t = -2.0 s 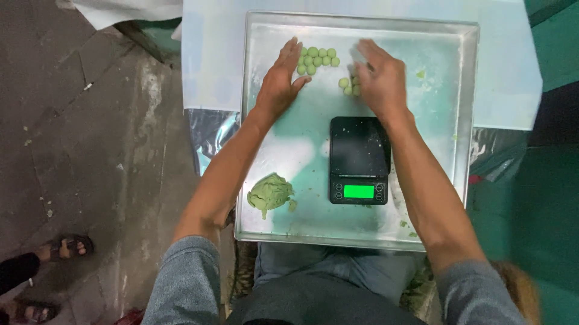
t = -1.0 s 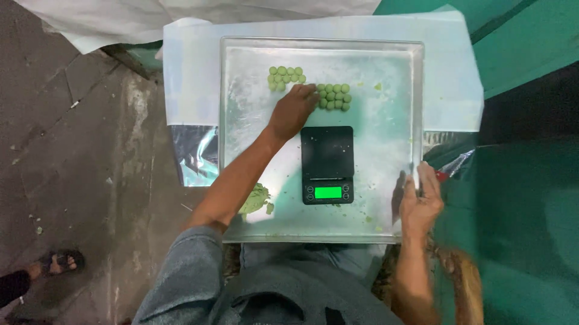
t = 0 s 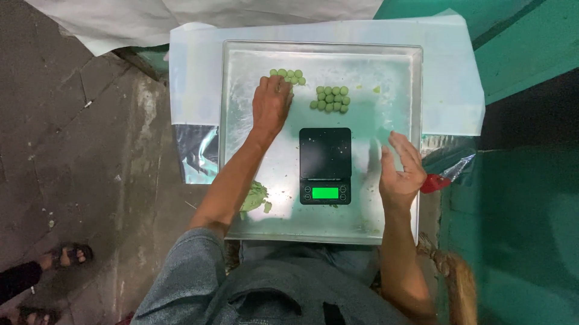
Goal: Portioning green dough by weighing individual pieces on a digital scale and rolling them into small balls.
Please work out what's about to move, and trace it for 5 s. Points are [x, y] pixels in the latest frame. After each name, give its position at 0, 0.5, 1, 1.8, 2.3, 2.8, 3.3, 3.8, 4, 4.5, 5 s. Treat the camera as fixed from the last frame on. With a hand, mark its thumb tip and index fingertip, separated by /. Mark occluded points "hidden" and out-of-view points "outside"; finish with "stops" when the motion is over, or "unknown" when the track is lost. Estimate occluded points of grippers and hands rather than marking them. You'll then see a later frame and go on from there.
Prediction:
green dough ball: [314, 105] [314, 105] [313, 104] [294, 91] stops
green dough ball: [321, 105] [321, 105] hidden hidden hidden hidden [301, 89] stops
left hand: [288, 95]/[288, 87] [274, 96]/[266, 84] [268, 94]/[261, 82] [275, 91]/[269, 81] [275, 92]/[268, 83] [219, 122]/[207, 110] [234, 140]/[213, 125] [235, 140]/[214, 126] [235, 141]/[215, 126] [232, 142]/[216, 126] [266, 114]/[264, 98]
right hand: [384, 148]/[388, 140] [371, 142]/[372, 135] [310, 109]/[318, 101] [294, 95]/[295, 90] [294, 96]/[297, 91] [315, 108]/[316, 102] [301, 92]/[302, 84] [348, 76]/[351, 69] [372, 94]/[372, 87] [414, 311]/outside [384, 183]/[400, 146]

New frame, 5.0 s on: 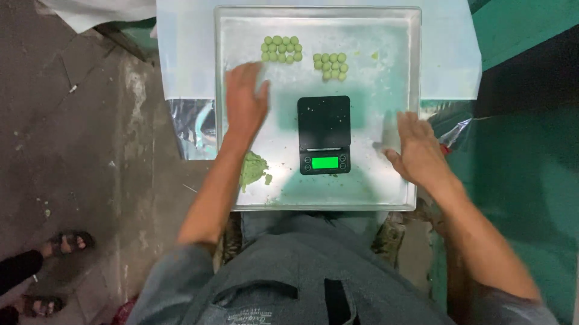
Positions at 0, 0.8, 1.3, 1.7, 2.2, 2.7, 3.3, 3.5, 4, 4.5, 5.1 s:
green dough ball: [318, 58] [324, 64] hidden hidden hidden hidden [282, 43] [257, 37] [269, 45] [267, 48] hidden
left hand: [265, 82]/[263, 65] [316, 76]/[316, 70] [300, 72]/[304, 66] [271, 51]/[273, 60] [289, 68]/[282, 42] [295, 68]/[286, 46] [292, 44]/[288, 29] [261, 37]/[255, 17] [268, 49]/[272, 43] [270, 54]/[269, 44] [309, 69]/[312, 72]
right hand: [386, 149]/[401, 111] [397, 124]/[428, 100] [394, 126]/[426, 100] [395, 127]/[428, 101] [395, 129]/[427, 102] stops

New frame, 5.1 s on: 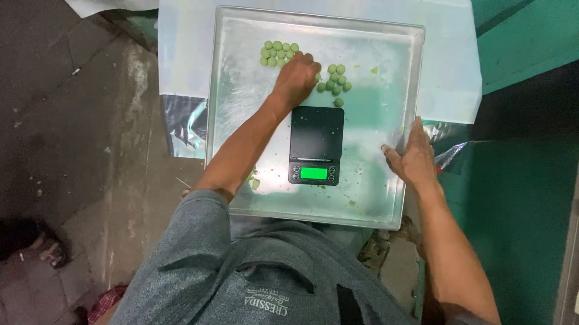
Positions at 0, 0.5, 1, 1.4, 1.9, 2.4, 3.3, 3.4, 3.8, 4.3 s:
green dough ball: [318, 76] [270, 44] hidden hidden hidden hidden hidden hidden hidden hidden
green dough ball: [321, 87] [321, 87] [321, 87] [313, 71] hidden hidden hidden hidden hidden hidden
left hand: [304, 76]/[307, 79] [278, 59]/[276, 52] [312, 85]/[309, 82] [299, 73]/[308, 79] [282, 61]/[280, 59] [330, 78]/[329, 84] [292, 62]/[291, 60] [295, 64]/[302, 57] [327, 75]/[331, 78] [316, 72]/[320, 77]

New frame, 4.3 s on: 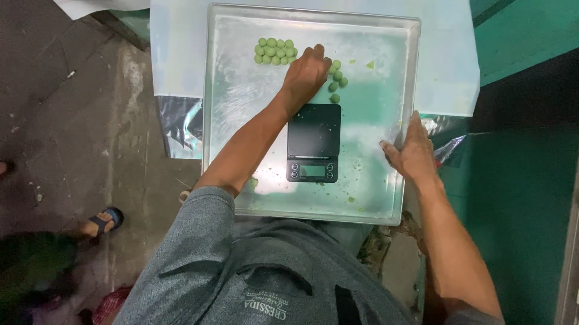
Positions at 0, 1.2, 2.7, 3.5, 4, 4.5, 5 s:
green dough ball: [331, 69] [297, 41] hidden hidden hidden hidden hidden
green dough ball: [330, 74] [330, 74] [330, 74] hidden hidden [289, 36] [267, 39]
left hand: [310, 68]/[315, 73] [295, 44]/[297, 45] [269, 44]/[270, 50] [337, 87]/[345, 78] [328, 86]/[325, 80] [293, 44]/[291, 34] [265, 43]/[263, 39]

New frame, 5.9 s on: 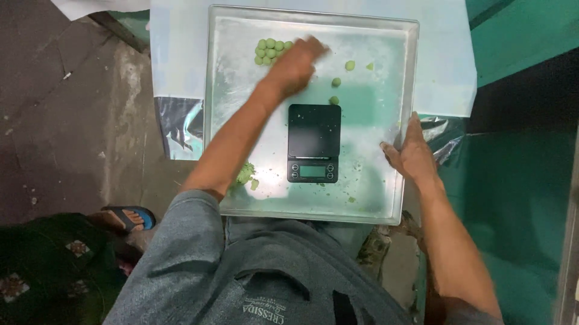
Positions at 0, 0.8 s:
left hand: [303, 63]/[326, 51] [331, 97]/[337, 97]

